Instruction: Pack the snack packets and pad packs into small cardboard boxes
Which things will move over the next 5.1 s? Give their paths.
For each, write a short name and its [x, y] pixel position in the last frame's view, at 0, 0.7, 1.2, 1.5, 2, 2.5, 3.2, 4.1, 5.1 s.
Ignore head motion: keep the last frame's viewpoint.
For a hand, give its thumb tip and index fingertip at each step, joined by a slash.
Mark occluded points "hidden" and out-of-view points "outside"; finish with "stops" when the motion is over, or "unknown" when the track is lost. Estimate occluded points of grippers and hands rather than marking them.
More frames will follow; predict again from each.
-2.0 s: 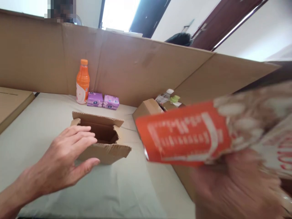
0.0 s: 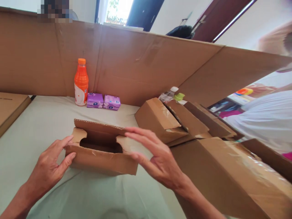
small taped cardboard box: [103, 149] [100, 151] [99, 151] [98, 150] [175, 170] [209, 166] [201, 166] stops
left hand: [71, 153]/[73, 136] [71, 151]/[78, 144] [71, 157]/[79, 145] [70, 159]/[77, 143] [136, 154]/[148, 146] [172, 134]/[181, 134] [117, 163]/[121, 154] [124, 191]/[131, 180] [171, 183]/[186, 162]
right hand: [129, 150]/[122, 133] [124, 178]/[117, 145] [123, 167]/[119, 142] [122, 164]/[116, 139] [207, 204]/[210, 177] [218, 190]/[255, 182] [162, 214]/[157, 205] outside/[156, 208] [248, 193]/[273, 175]

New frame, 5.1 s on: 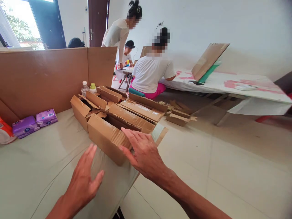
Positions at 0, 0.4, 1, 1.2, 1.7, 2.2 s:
orange and white snack pouch: hidden [113, 138] [109, 132] [108, 131] [47, 148] [6, 167]
small taped cardboard box: [112, 137] [112, 135] [107, 140] [107, 143] [108, 148] [110, 141]
left hand: [98, 170]/[95, 148] [100, 151]/[90, 131] [97, 149]/[105, 144] [97, 151]/[104, 147] [80, 169]/[48, 144] [14, 162]/[11, 156]
right hand: [121, 144]/[119, 128] [121, 161]/[112, 149] [102, 128]/[104, 130] [111, 121]/[111, 125] [55, 131]/[53, 139] [82, 112]/[80, 116]

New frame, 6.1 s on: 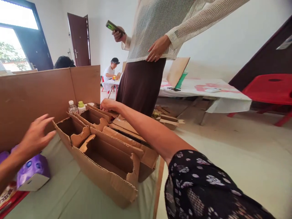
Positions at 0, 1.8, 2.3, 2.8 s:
long taped cardboard box: [135, 149] [135, 149] [132, 138] [135, 139]
right hand: [95, 110]/[96, 108] [115, 105]/[116, 108] [144, 140]/[139, 140] [146, 128]/[142, 131]

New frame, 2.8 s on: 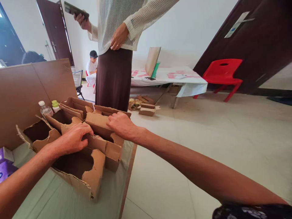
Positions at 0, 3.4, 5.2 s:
small taped cardboard box: [78, 169] hidden outside
long taped cardboard box: [103, 137] [113, 138] [113, 138]
left hand: [83, 140]/[91, 138] outside unknown
right hand: [111, 125]/[110, 127] outside/[12, 200] outside

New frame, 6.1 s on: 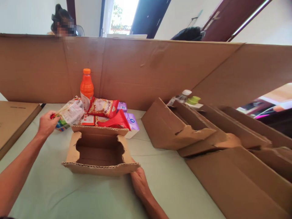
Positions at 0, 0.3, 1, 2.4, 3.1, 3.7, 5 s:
small taped cardboard box: [100, 152] [101, 155] [103, 157] [112, 140] stops
clear and red rice cracker bag: [69, 114] [53, 140] [55, 144] outside [62, 207] [62, 207] [128, 195]
left hand: [61, 116]/[59, 117] [45, 158]/[46, 154] [49, 139]/[46, 131] outside/[86, 213] [86, 168]/[77, 137] [62, 177]/[63, 160] [107, 204]/[105, 175]
right hand: [125, 161]/[118, 156] [127, 162]/[121, 158] [126, 166]/[129, 175] outside/[113, 202] [107, 185]/[101, 164] [96, 198]/[93, 180] [154, 213]/[129, 184]

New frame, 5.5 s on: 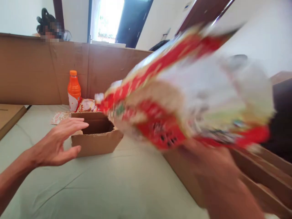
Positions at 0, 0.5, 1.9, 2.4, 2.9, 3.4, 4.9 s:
small taped cardboard box: [96, 134] [97, 141] [93, 137] [93, 137] [93, 135] [76, 160] hidden
clear and red rice cracker bag: [187, 97] [104, 113] [92, 130] hidden hidden hidden hidden
left hand: [77, 148]/[87, 131] [78, 140]/[78, 141] [70, 138]/[68, 125] [75, 130]/[75, 122] [75, 131]/[79, 127] [54, 186]/[58, 160] unknown
right hand: [170, 126]/[152, 114] [118, 120]/[115, 113] [123, 118]/[118, 118] [110, 136]/[107, 120] [104, 143]/[100, 129] [96, 168]/[86, 148] [35, 152]/[33, 147]

